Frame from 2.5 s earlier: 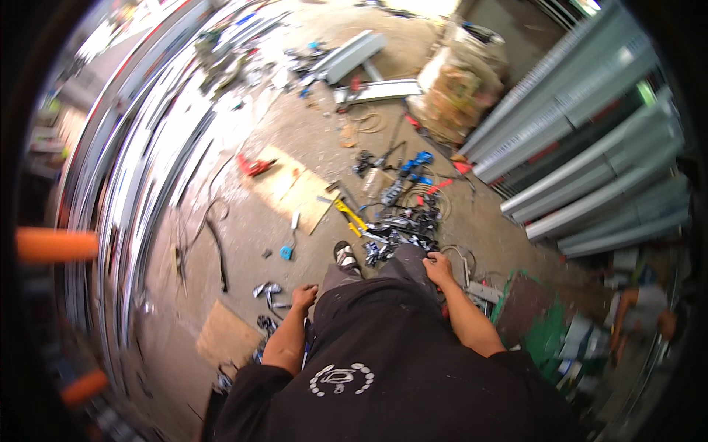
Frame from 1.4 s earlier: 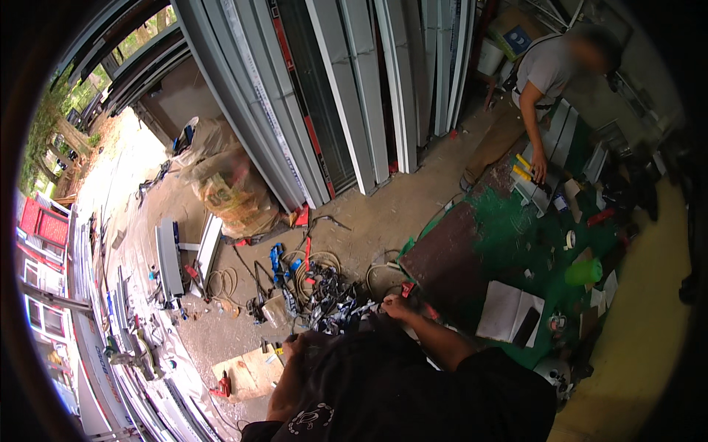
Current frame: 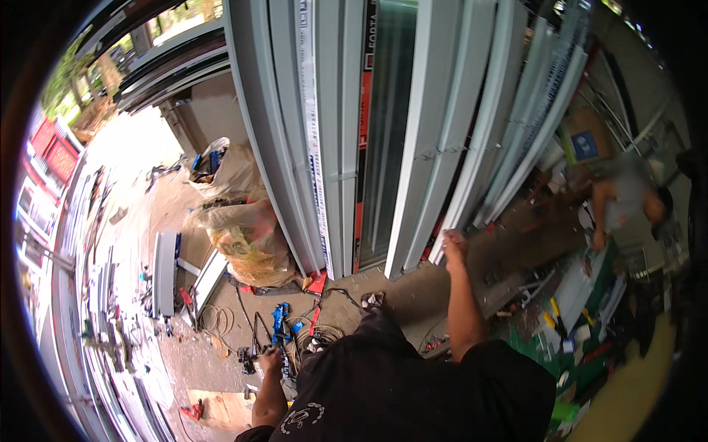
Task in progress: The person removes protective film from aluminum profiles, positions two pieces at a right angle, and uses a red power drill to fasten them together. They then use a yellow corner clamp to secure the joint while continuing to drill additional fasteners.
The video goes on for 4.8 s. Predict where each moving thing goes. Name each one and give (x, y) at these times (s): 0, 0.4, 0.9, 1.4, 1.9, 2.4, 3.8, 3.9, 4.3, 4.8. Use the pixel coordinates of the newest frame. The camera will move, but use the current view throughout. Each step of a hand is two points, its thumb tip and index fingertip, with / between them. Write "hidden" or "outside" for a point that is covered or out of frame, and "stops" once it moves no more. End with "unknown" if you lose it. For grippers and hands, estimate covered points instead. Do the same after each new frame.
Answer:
long white aluminum profile: (451, 149) (451, 149) (444, 155) (459, 161) (500, 153) (513, 136) (159, 356) (150, 368) (135, 402) (151, 419)
left hand: (277, 348)/(279, 349) (321, 391)/(321, 392) (349, 388)/(348, 390) (365, 384)/(366, 385) (363, 390)/(357, 391) (355, 388)/(352, 389) (375, 402)/(375, 401) (368, 408)/(370, 405) outside outside
right hand: (442, 232)/(446, 230) (452, 176)/(461, 172) (445, 161)/(444, 155) (452, 171)/(453, 164) (494, 158)/(500, 149) (514, 139)/(515, 126) (119, 296)/(116, 274) (109, 310)/(106, 290) (95, 358)/(94, 341) (124, 397)/(123, 388)

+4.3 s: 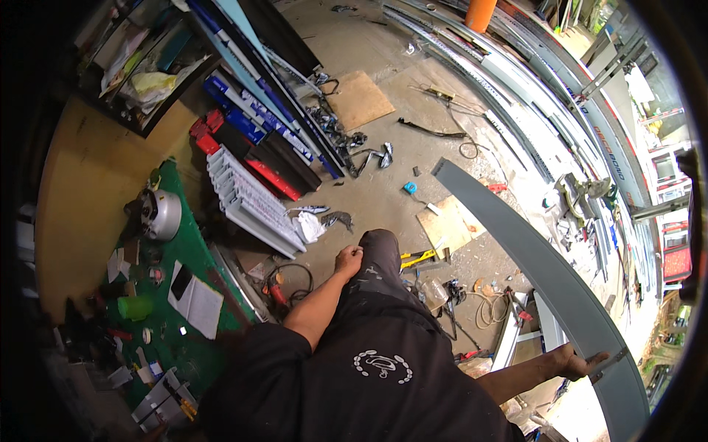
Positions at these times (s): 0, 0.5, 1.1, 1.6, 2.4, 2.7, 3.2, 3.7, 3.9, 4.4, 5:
long white aluminum profile: (575, 304) (558, 271) (502, 186) (469, 179) (443, 176) (439, 172) (397, 142) stops
short aluminum profile with printed film: hidden hidden hidden hidden hidden hidden (253, 237) (253, 237) (247, 234) (253, 227) (398, 115)
left hand: (359, 253)/(359, 251) (334, 236)/(332, 236) (423, 152)/(457, 125) (421, 168)/(448, 160) (414, 168)/(432, 163) (414, 172)/(436, 165) (406, 142)/(408, 131) (245, 205)/(235, 221) (243, 223)/(233, 238) (236, 211)/(232, 224) (380, 89)/(381, 88)
right hand: (609, 353)/(608, 353) (587, 300)/(587, 295) (498, 200)/(497, 198) (454, 192)/(452, 194) (410, 197)/(415, 195) (414, 195)/(419, 187) (413, 200)/(414, 190) (407, 199)/(407, 189) (408, 194)/(408, 185) (408, 192)/(408, 181) (415, 177)/(436, 156)

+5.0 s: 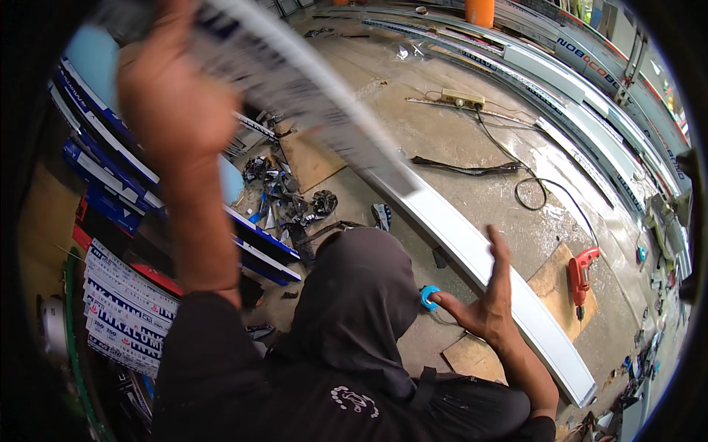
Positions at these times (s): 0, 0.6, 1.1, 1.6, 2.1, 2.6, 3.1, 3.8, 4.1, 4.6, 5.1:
short aluminum profile with printed film: (282, 77) (461, 111) (480, 118) (484, 136) (519, 145) (609, 194) (624, 270) (566, 234) (484, 199) (496, 131) (521, 132)
short aluminum profile with printed film: (127, 345) (127, 345) (151, 357) (148, 368) (104, 309) (354, 63) (467, 163) (472, 174) (533, 189) stops
left hand: (170, 4)/(194, 4) (269, 163)/(224, 125) (143, 336)/(120, 364) (145, 352)/(118, 375) (67, 297)/(69, 273) outside (440, 115)/(441, 123) (451, 139)/(421, 128) (465, 217)/(518, 207) (497, 193)/(514, 169) (505, 237)/(518, 212)
right hand: (436, 298)/(493, 229) (500, 247)/(506, 225) (497, 242)/(503, 231) (496, 247)/(501, 235) (522, 245)/(528, 238) (578, 283)/(588, 276) (575, 331)/(585, 328) (528, 338)/(546, 327) (487, 308)/(495, 288) (526, 293)/(534, 290) (529, 300)/(539, 299)

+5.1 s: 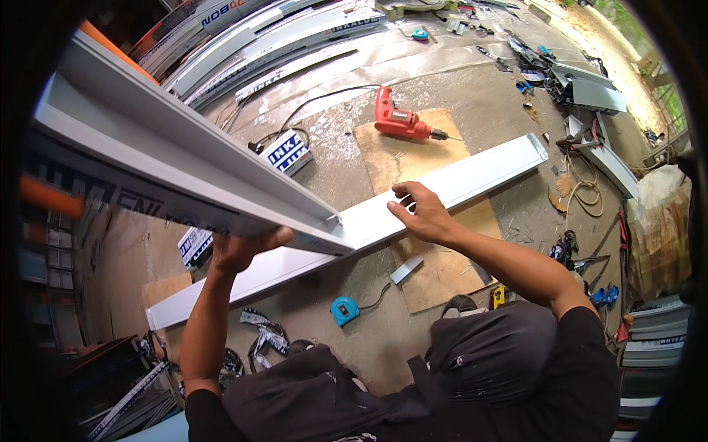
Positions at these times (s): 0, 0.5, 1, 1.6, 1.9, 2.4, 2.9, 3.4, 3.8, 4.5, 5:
short aluminum profile with printed film: (188, 166) (156, 207) (168, 238) (184, 256) (183, 283) (188, 296) (177, 222) (188, 274) (207, 334) (243, 313) (245, 306)
red power drill: (399, 122) (397, 122) (388, 120) (380, 142) (385, 149) (395, 138) (476, 119) (423, 174) (399, 187) (389, 191) (388, 190)
left hand: (288, 235)/(271, 203) (270, 264)/(262, 240) (319, 278)/(314, 273) (319, 267)/(319, 263) (315, 272)/(315, 269) (316, 275)/(315, 274) (329, 269)/(327, 268) (313, 255)/(314, 258) (303, 250)/(308, 254) (298, 254)/(302, 248) (300, 252)/(304, 242)
right hand: (389, 207)/(396, 189) (409, 146)/(420, 111) (390, 145)/(404, 129) (372, 140)/(390, 123) (359, 147)/(363, 126) (376, 139)/(394, 110) (497, 95)/(489, 116) (451, 183)/(434, 187) (420, 192)/(415, 196) (412, 196)/(409, 203) (412, 195)/(407, 202)

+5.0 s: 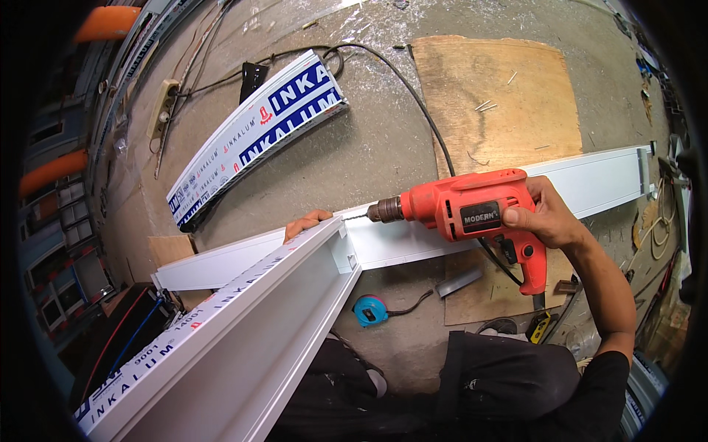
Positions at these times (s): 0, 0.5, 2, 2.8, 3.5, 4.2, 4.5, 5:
short aluminum profile with printed film: (249, 337) (254, 334) (266, 338) (270, 335) (271, 334) (267, 333) (264, 333) (257, 332)
red power drill: (470, 206) (470, 203) (468, 203) (466, 212) (468, 221) (465, 223) stops
left hand: (315, 245)/(321, 225) (328, 234)/(322, 231) (335, 244)/(326, 235) (331, 239)/(324, 232) (332, 242)/(324, 234) (329, 238)/(325, 232) (332, 236)/(321, 230) (329, 232)/(320, 229)
right hand: (504, 217)/(487, 204) (495, 225)/(470, 193) (489, 230)/(470, 194) (485, 247)/(471, 207) (480, 248)/(469, 222) (477, 254)/(471, 222) (478, 258)/(469, 216) (478, 260)/(469, 212)

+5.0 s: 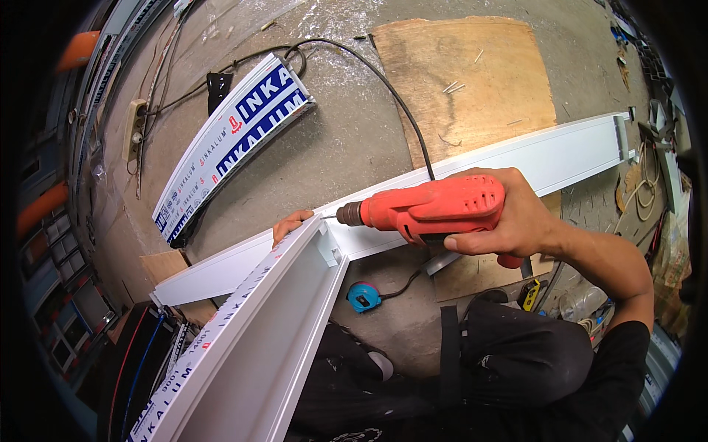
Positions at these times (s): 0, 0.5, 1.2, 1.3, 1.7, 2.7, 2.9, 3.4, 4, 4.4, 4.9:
short aluminum profile with printed film: (260, 334) (258, 335) (257, 336) (253, 338) (224, 333) (214, 326) (218, 328) (228, 328) (237, 334) stops
red power drill: (437, 208) (437, 209) (443, 199) (464, 205) (465, 236) (456, 241) (457, 242) (456, 244) (456, 251) stops
left hand: (313, 228)/(305, 226) (316, 229)/(306, 229) (309, 229)/(307, 221) (303, 232)/(304, 222) (298, 229)/(296, 214) (294, 222)/(295, 209) (292, 222)/(293, 210) (298, 224)/(300, 212) (296, 239)/(296, 222) (303, 232)/(299, 222) (296, 231)/(301, 217)
right hand: (456, 245)/(444, 198) (455, 248)/(443, 194) (469, 232)/(455, 188) (490, 234)/(475, 196) (491, 262)/(473, 228) (477, 263)/(460, 234) (478, 263)/(461, 233) (477, 268)/(461, 237) (477, 282)/(463, 242) (477, 282)/(458, 238) (475, 279)/(456, 237)

